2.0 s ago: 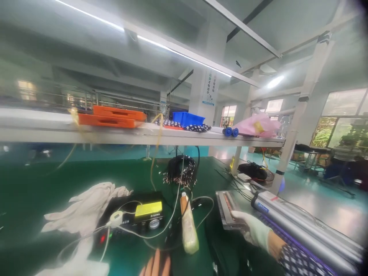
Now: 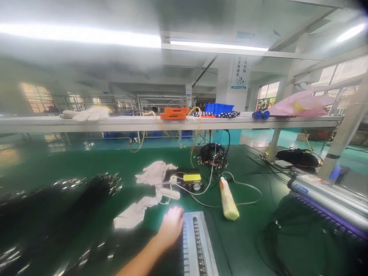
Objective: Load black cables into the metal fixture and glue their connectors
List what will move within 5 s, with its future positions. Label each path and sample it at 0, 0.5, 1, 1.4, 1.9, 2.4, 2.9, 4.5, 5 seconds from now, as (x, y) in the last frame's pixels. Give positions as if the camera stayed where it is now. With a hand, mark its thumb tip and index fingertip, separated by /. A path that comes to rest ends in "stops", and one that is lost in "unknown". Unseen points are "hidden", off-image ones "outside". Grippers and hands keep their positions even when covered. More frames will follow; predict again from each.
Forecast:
metal fixture with hinged lid: (197, 245) (194, 216) (193, 212) (193, 226) (195, 229) (194, 229) (193, 227) (195, 238) (195, 238)
bundle of black cables: hidden hidden hidden (156, 240) (147, 246) (152, 240) (147, 233) (139, 224) (139, 224)

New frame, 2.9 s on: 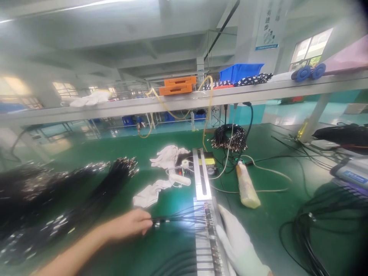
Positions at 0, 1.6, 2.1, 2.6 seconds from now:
metal fixture with hinged lid: (205, 213) (207, 224) stops
bundle of black cables: (155, 222) (140, 220) stops
bundle of black cables: (175, 264) hidden hidden (160, 252)

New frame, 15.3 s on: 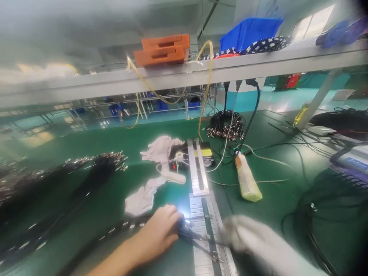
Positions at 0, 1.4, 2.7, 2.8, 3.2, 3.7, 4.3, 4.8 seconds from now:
bundle of black cables: (129, 226) (133, 222) (137, 224) stops
black cable with connector: hidden (181, 222) (197, 218) (197, 218) (196, 218) stops
left hand: (178, 239)/(183, 221) (173, 220)/(170, 226) (190, 215)/(199, 219) (190, 216)/(198, 219) (184, 224)/(197, 220) (187, 228)/(192, 232) (181, 222)/(188, 223) (176, 222)/(194, 218)

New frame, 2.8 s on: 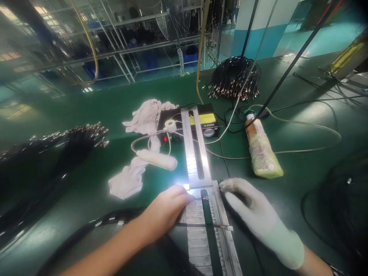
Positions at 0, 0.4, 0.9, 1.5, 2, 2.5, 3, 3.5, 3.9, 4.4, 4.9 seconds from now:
bundle of black cables: (115, 219) (115, 219) (115, 219) (115, 219) (115, 219) (115, 219) (115, 219) (102, 231) (74, 254) (88, 239) (104, 229)
black cable with connector: (195, 225) (195, 225) (191, 220) (191, 214) (192, 206) (192, 206) (192, 204) (188, 205) stops
left hand: (185, 201)/(196, 202) (178, 210)/(194, 203) (181, 218)/(188, 221) (172, 211)/(183, 211) (168, 209)/(191, 203) (173, 207)/(189, 204) (171, 211)/(187, 207) (166, 247)/(175, 231) outside (126, 274)/(144, 262) (175, 237)/(183, 233)

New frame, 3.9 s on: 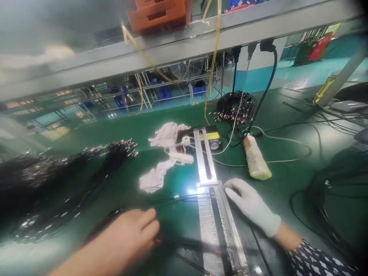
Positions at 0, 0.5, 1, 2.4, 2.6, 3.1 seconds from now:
bundle of black cables: (127, 217) (131, 213) (138, 212) stops
black cable with connector: hidden hidden (205, 220) (203, 200) (203, 201) (200, 202)
left hand: (150, 231)/(149, 240) (161, 228)/(171, 226) (191, 215)/(197, 216) (193, 211)/(203, 201) (194, 216)/(203, 200) (187, 213)/(198, 207)

